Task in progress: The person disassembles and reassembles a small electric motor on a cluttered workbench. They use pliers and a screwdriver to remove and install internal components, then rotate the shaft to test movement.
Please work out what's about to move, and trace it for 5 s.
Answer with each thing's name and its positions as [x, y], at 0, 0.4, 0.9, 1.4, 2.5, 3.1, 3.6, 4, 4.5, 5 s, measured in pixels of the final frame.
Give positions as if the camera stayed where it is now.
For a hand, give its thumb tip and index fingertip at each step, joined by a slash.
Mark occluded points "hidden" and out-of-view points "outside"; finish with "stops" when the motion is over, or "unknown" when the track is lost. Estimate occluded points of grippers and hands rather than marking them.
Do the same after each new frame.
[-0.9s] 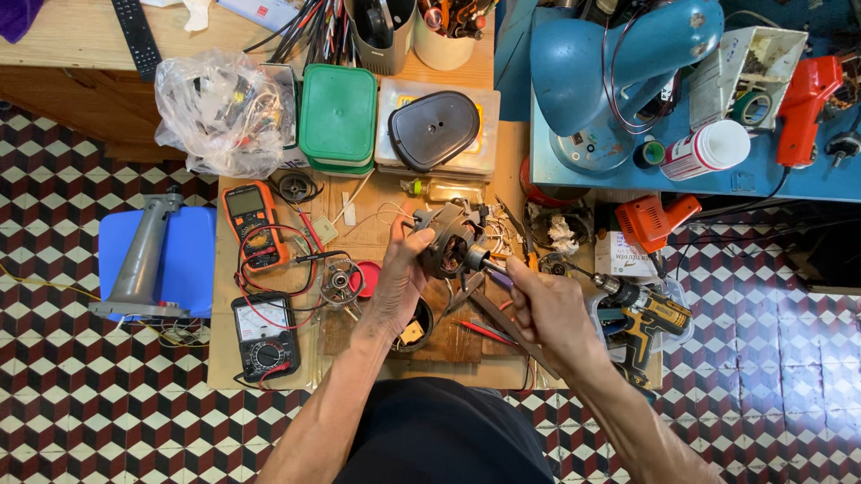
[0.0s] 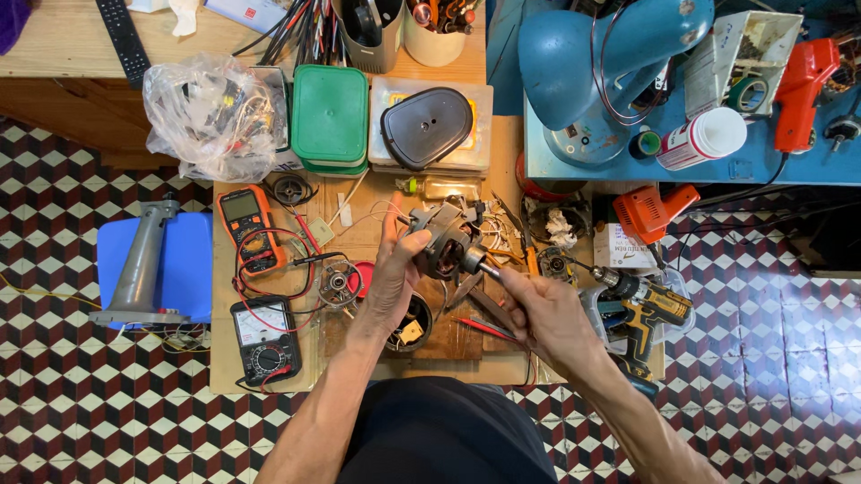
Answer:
small electric motor: [445, 242] [449, 250] [455, 245] [461, 251] [463, 262] [455, 269] [460, 266] [482, 240] [505, 199] [504, 188]
purple-handled screwdriver: [494, 273] [492, 274] [502, 273] [511, 274] [531, 278] [531, 278] [531, 278] [531, 278] hidden hidden
left hand: [423, 237]/[399, 197] [418, 226]/[441, 225] [429, 231]/[415, 203] [425, 223]/[467, 229] [423, 241]/[466, 242] [415, 242]/[459, 245] [422, 241]/[466, 244] [442, 212]/[489, 217] [464, 167]/[510, 170] [459, 162]/[505, 165]
right hand: [510, 271]/[513, 306] [491, 296]/[519, 297] [519, 260]/[514, 300] [484, 302]/[521, 261] [443, 299]/[501, 235] [441, 313]/[498, 244] [448, 308]/[509, 243] [467, 285]/[533, 222] [488, 240]/[563, 173] [489, 230]/[562, 162]

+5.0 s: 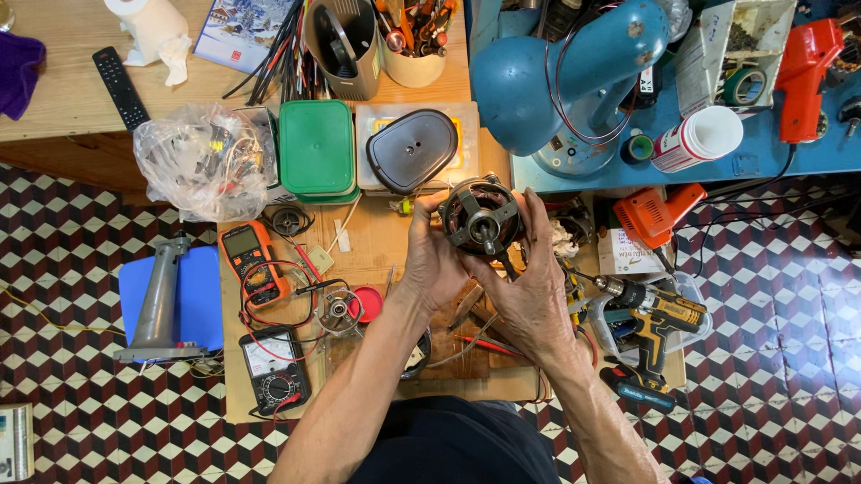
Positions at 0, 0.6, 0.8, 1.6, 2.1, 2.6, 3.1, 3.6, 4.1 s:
left hand: [434, 194]/[485, 189] [432, 191]/[486, 188] [429, 195]/[484, 191] [422, 199]/[476, 193] [425, 199]/[486, 194] [421, 204]/[480, 194] [427, 204]/[486, 205] [422, 213]/[481, 213] [421, 218]/[479, 217]

